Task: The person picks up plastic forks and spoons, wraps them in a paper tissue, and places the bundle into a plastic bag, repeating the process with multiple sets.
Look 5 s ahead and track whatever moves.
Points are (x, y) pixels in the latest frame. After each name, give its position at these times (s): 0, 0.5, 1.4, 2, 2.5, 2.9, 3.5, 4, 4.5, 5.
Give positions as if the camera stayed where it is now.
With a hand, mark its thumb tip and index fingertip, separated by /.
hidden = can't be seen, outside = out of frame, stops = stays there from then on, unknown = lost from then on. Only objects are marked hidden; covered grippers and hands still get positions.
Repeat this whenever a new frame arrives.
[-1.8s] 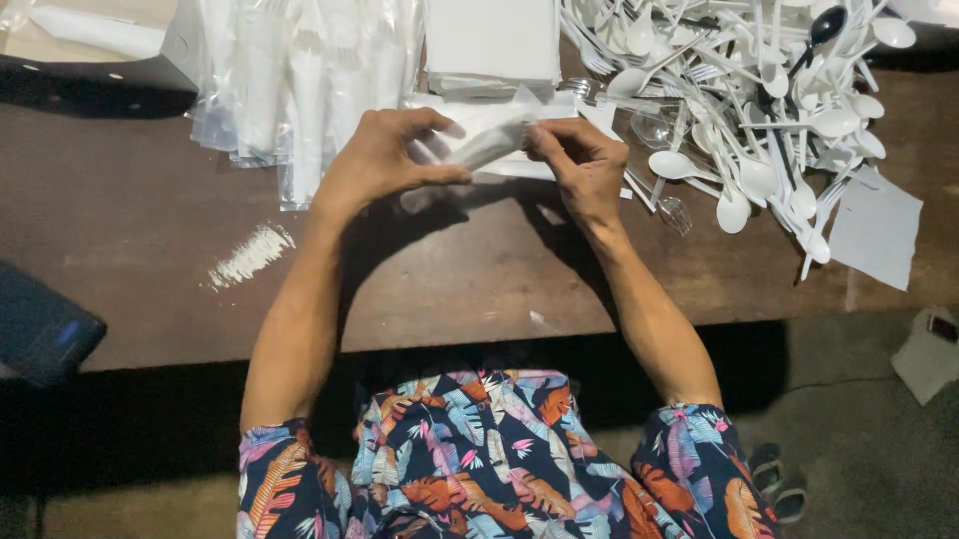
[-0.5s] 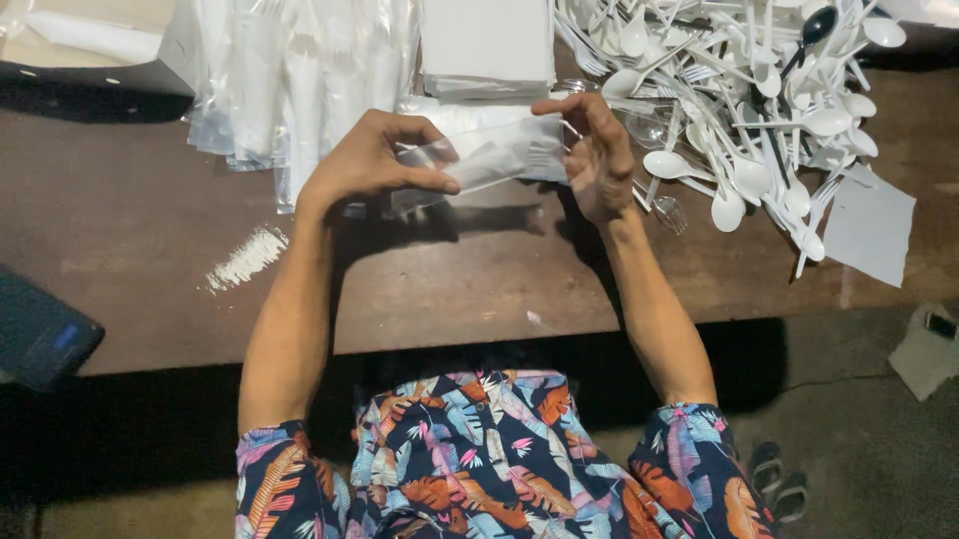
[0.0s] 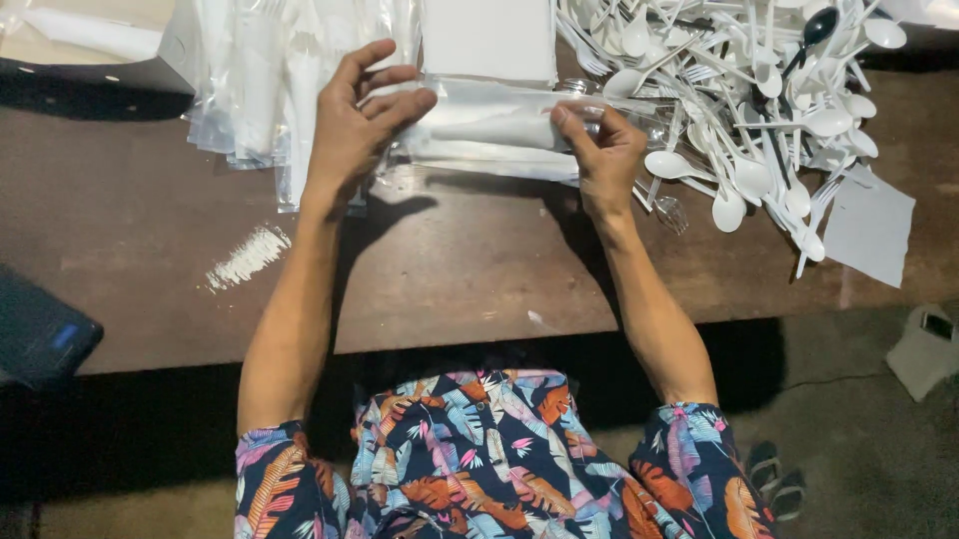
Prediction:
clear plastic bag with wrapped cutlery: (487, 118) (508, 120) (482, 116) (494, 119) (506, 124) (503, 124) (489, 122) (485, 116) (493, 122) (492, 128)
small paper-wrapped toothpick: hidden hidden hidden hidden hidden (598, 122) (611, 115) (608, 129) (554, 97) (518, 110)
left hand: (434, 102)/(400, 56) (473, 123)/(476, 108) (484, 121)/(480, 113) (491, 129)/(479, 108) (485, 118)/(474, 112) (487, 118)/(475, 113) (478, 117)/(469, 110) (471, 109)/(468, 103) (479, 116)/(477, 111) (486, 124)/(484, 121)
right hand: (557, 113)/(559, 109) (563, 115)/(571, 107) (558, 111)/(551, 113) (550, 114)/(556, 105) (582, 96)/(585, 82) (595, 174)/(592, 151) (623, 137)/(628, 124) (632, 147)/(647, 118) (575, 112)/(598, 80) (552, 109)/(559, 103)

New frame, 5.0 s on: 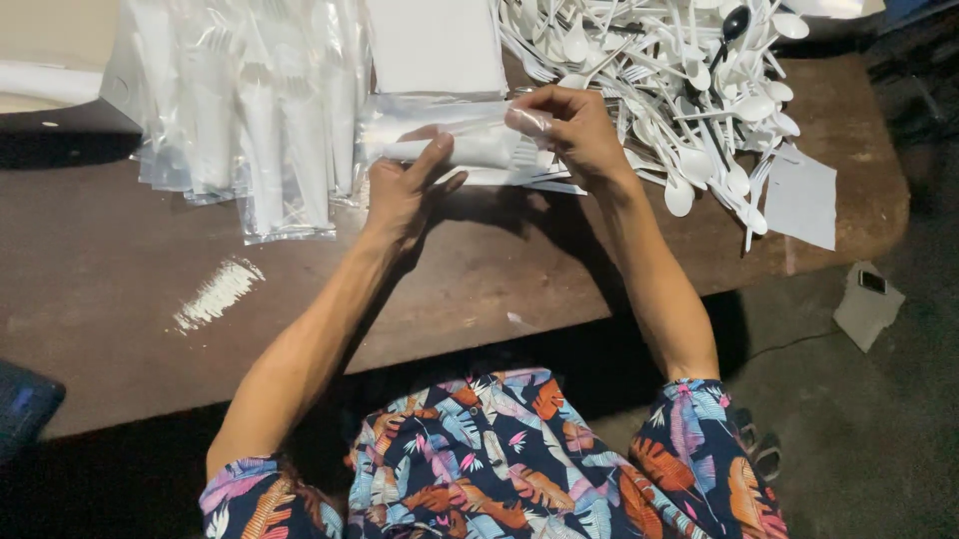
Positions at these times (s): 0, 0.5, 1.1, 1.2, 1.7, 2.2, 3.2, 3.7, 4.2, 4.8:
clear plastic bag with wrapped cutlery: (454, 141) (453, 143) (449, 132) (446, 124) (492, 120) (490, 142) (488, 133) (416, 89) (308, 128) (270, 153)
left hand: (448, 138)/(445, 135) (446, 138)/(446, 137) (436, 133)/(435, 131) (427, 128)/(423, 125) (468, 168)/(420, 92) (490, 181)/(484, 167) (481, 172)/(460, 174) (426, 129)/(407, 123) (284, 110)/(277, 106) (390, 119)/(387, 88)
right hand: (509, 118)/(514, 112) (520, 129)/(519, 117) (548, 119)/(525, 101) (542, 128)/(524, 93) (538, 95)/(545, 65) (508, 120)/(511, 66) (528, 95)/(529, 61) (432, 161)/(437, 141) (329, 123)/(331, 110) (488, 98)/(461, 63)

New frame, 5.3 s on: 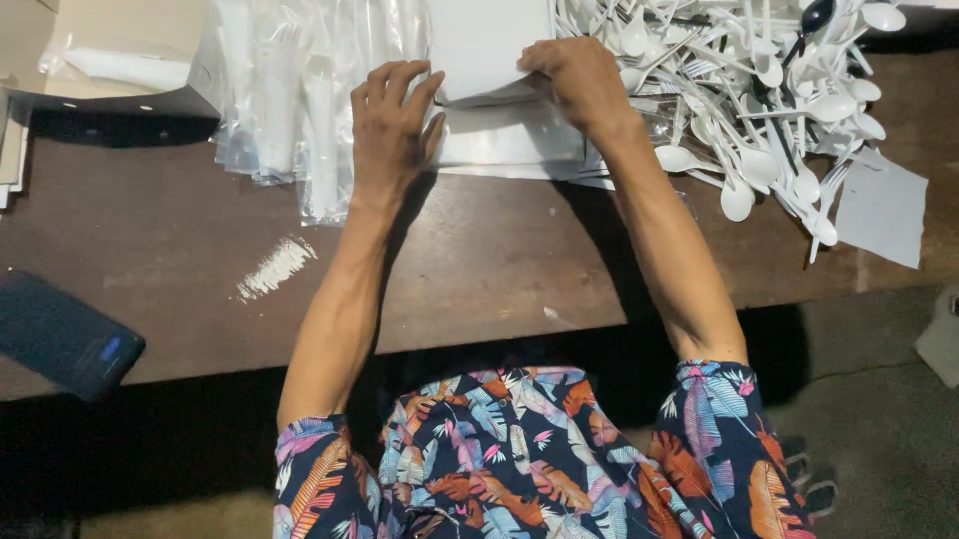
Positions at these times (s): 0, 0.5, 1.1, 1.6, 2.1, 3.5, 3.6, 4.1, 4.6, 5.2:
white paper tissue: (489, 45) (485, 49) (490, 67) (533, 184) (541, 253) (516, 261) stops
left hand: (435, 115)/(437, 76) (440, 122)/(426, 70) (460, 139)/(426, 59) (426, 113)/(427, 69) (529, 262)/(538, 216) (625, 203)/(644, 153) (635, 202)/(652, 153) (646, 140)/(621, 120) (643, 89)/(638, 62) (670, 15)/outside
right hand: (524, 82)/(515, 67) (521, 62)/(530, 56) (523, 60)/(531, 47) (546, 236)/(541, 234) (552, 279)/(546, 239) (691, 171)/(699, 151) (693, 167)/(705, 149) (697, 155)/(709, 139) (709, 75)/(706, 63) (751, 74)/(752, 62)

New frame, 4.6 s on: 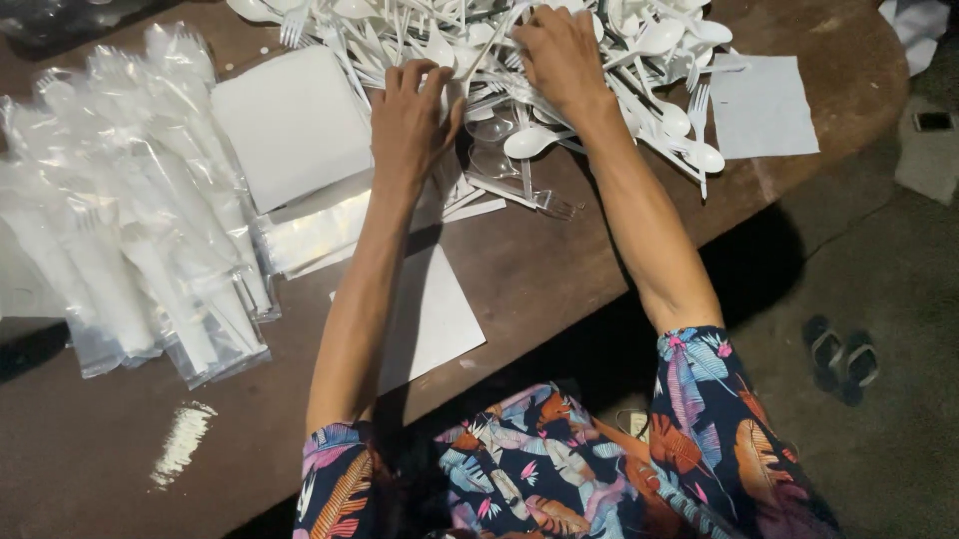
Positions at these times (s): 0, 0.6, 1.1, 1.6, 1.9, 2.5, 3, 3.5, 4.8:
white plastic fork: hidden hidden outside outside (485, 1) (461, 50) (467, 51) (456, 60) (380, 314)
white plastic spoon: hidden hidden (558, 27) (540, 4) (501, 40) (470, 43) (469, 45) (458, 54) (373, 313)
left hand: (462, 99)/(445, 75) (455, 16)/(441, 1) (456, 9)/(446, 9) (451, 30)/(434, 15) (488, 94)/(472, 75) (465, 125)/(462, 126) (473, 135)/(469, 136) (470, 141)/(462, 138) (336, 299)/(330, 300)
right hand: (526, 52)/(519, 41) (554, 42)/(548, 31) (562, 28)/(562, 20) (555, 25)/(548, 5) (494, 52)/(485, 32) (460, 85)/(456, 74) (471, 83)/(463, 79) (455, 100)/(454, 86) (418, 326)/(419, 311)

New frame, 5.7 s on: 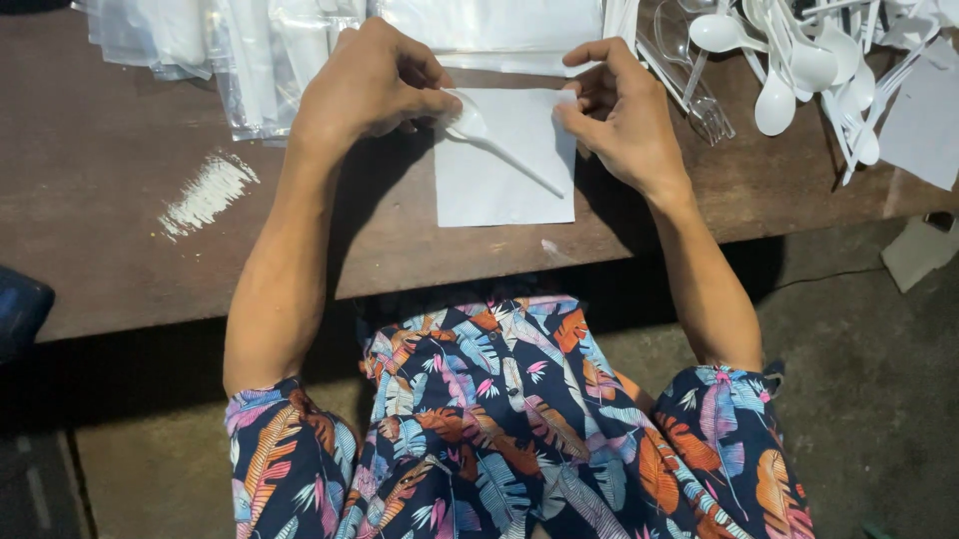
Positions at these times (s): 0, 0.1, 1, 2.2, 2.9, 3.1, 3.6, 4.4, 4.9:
white paper tissue: (505, 157) (506, 157) (487, 164) (495, 166) (493, 143) (492, 126) (464, 93) (473, 107) (483, 96)
white plastic fork: (494, 147) (496, 143) (461, 118) hidden (479, 81) (493, 57) outside (447, 17) (460, 18)
white plastic spoon: (489, 142) (490, 139) (458, 112) hidden (474, 73) (491, 48) outside (443, 11) (456, 8)
left hand: (455, 106)/(447, 102) (454, 105)/(444, 104) (443, 104)/(441, 105) (489, 155)/(482, 104) (507, 124)/(500, 5) (526, 104)/(515, 33) (500, 40)/(486, 23) (489, 14)/outside (479, 51)/(479, 47)
right hand: (563, 106)/(569, 69) (558, 102)/(568, 56) (494, 200)/(489, 186) (520, 163)/(531, 151) (526, 159)/(527, 144) (529, 148)/(529, 132) (534, 155)/(529, 146) (520, 128)/(514, 116) (537, 120)/(534, 103)

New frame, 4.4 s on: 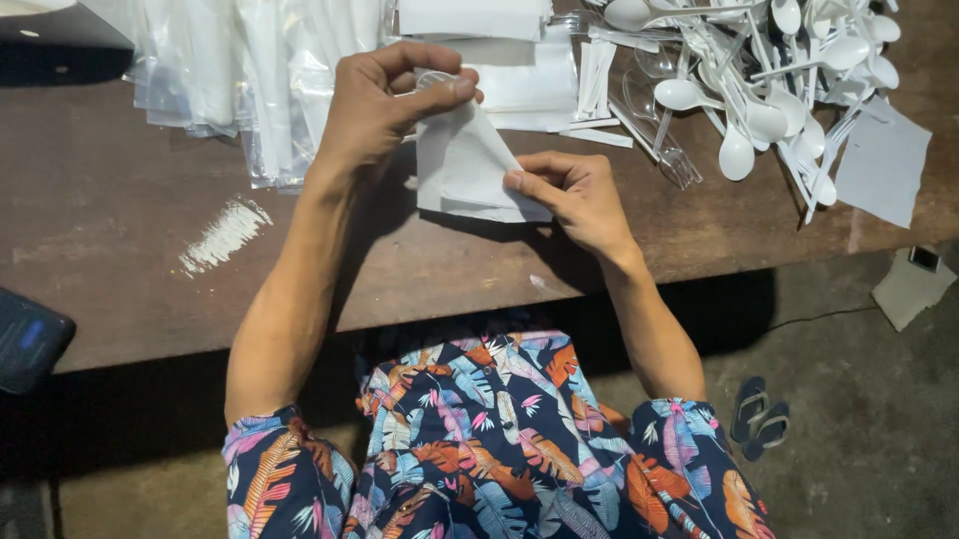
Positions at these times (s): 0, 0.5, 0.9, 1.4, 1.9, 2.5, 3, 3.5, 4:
white paper tissue: (468, 162) (476, 153) (476, 169) (500, 150) (497, 111) (501, 122) (510, 99) (496, 112) (485, 93)
white plastic fork: (444, 90) (455, 90) (435, 110) (442, 101) (422, 75) (436, 88) (467, 44) (447, 67) (427, 38)
white plastic spoon: (441, 85) (452, 82) (431, 103) (436, 95) (418, 71) (431, 85) (464, 39) (444, 62) (424, 33)
left hand: (478, 89)/(464, 63) (472, 116)/(471, 112) (471, 145)/(484, 126) (502, 141)/(451, 104) (489, 91)/(458, 84) (491, 99)/(454, 89) (494, 95)/(488, 105) (440, 49)/(430, 37) (476, 86)/(471, 85)
right hand: (509, 180)/(504, 169) (523, 173)/(521, 158) (515, 180)/(510, 161) (517, 178)/(508, 172) (522, 181)/(535, 143) (514, 167)/(504, 156) (507, 137)/(498, 142) (494, 150)/(486, 154) (499, 154)/(492, 154)

